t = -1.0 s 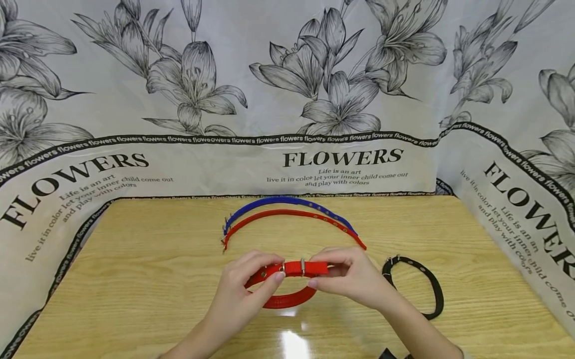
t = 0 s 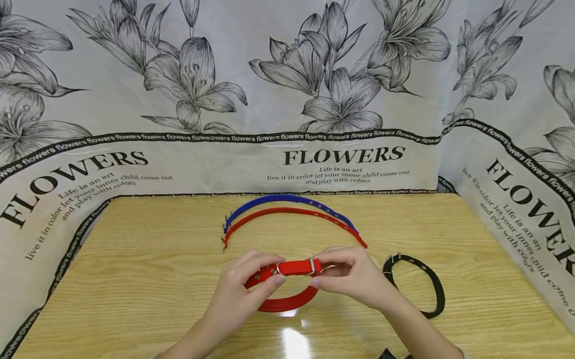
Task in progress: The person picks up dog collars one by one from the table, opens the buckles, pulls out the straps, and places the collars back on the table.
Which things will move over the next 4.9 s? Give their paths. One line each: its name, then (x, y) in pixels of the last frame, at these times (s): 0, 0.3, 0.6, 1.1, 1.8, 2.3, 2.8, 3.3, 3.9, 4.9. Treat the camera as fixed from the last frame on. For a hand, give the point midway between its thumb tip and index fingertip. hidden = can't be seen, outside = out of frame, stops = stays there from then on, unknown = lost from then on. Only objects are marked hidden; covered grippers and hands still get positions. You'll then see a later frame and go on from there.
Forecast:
left hand: (295, 271) (290, 275) (290, 273) (294, 270) (292, 272) (292, 272) (291, 267) (292, 271) (291, 276) (286, 283)

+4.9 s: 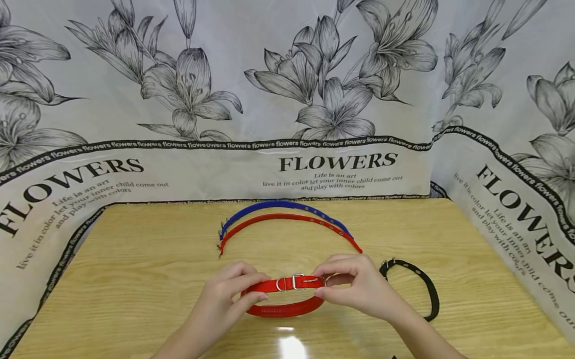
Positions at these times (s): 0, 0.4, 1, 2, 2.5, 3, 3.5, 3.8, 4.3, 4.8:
red dog collar: (283, 296) (287, 297) (288, 277) (294, 248) (287, 257) (291, 250) (294, 234) (293, 228) stops
left hand: (280, 288) (240, 262) (221, 238) (214, 252) (210, 266) (225, 271) (245, 267) (244, 259) (237, 259) (239, 260)
right hand: (322, 283) (353, 264) (371, 238) (390, 230) (376, 252) (365, 258) (353, 261) (352, 251) (354, 244) (358, 246)

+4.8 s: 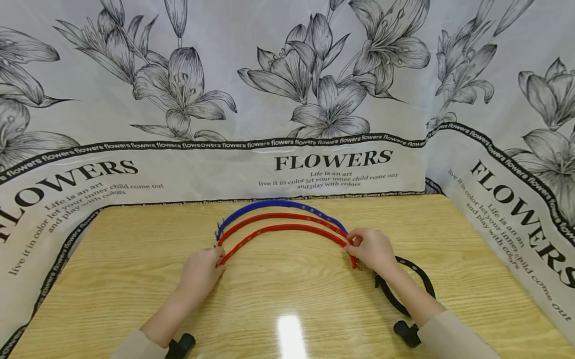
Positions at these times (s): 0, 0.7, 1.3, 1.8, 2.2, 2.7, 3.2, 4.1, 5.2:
black dog collar: (406, 287) (406, 287) (406, 287) (406, 287) (407, 302) (385, 288) (340, 275) (305, 257) (299, 265)
left hand: (236, 261) (266, 259) (367, 286) (408, 297) (409, 317) (381, 301) (334, 290) (315, 270) (287, 266)
right hand: (354, 244) (375, 234) (420, 255) (418, 266) (416, 279) (400, 266) (362, 249) (324, 278) (337, 268)

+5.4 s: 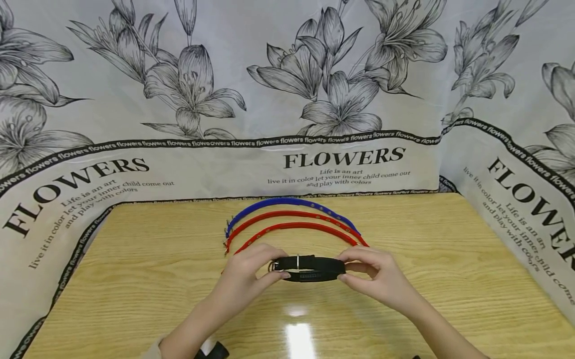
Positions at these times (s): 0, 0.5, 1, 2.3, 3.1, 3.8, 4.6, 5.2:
black dog collar: (307, 268) (303, 274) (302, 276) (302, 284) (306, 293) (311, 304) (316, 302) (310, 293)
left hand: (299, 268) (303, 274) (303, 274) (310, 278) (309, 286) (308, 287) (319, 293) (308, 284)
right hand: (347, 269) (333, 272) (325, 277) (313, 278) (312, 287) (322, 289) (324, 296) (321, 289)

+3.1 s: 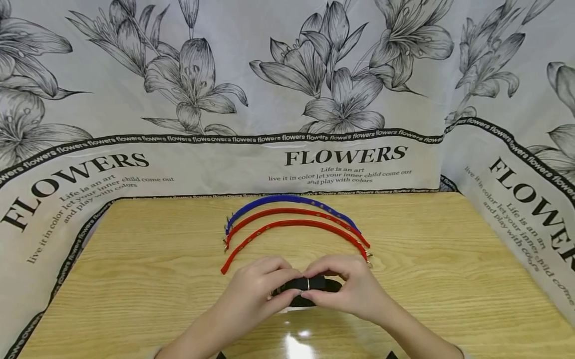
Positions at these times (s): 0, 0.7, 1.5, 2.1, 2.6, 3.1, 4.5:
black dog collar: (307, 291) (313, 302) (317, 301) (312, 292) (298, 285) (301, 277) (298, 284)
left hand: (311, 285) (310, 286) (321, 292) (310, 283) (316, 275) (300, 274) (313, 279)
right hand: (314, 286) (324, 288) (326, 294) (323, 288) (316, 284) (327, 272) (315, 277)

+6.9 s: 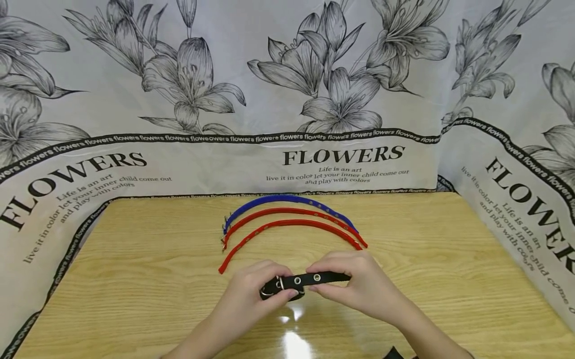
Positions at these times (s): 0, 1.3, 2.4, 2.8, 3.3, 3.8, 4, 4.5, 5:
left hand: (304, 286) (297, 286) (300, 283) (305, 283) (300, 282) (300, 278) (299, 277) (296, 277) (305, 278)

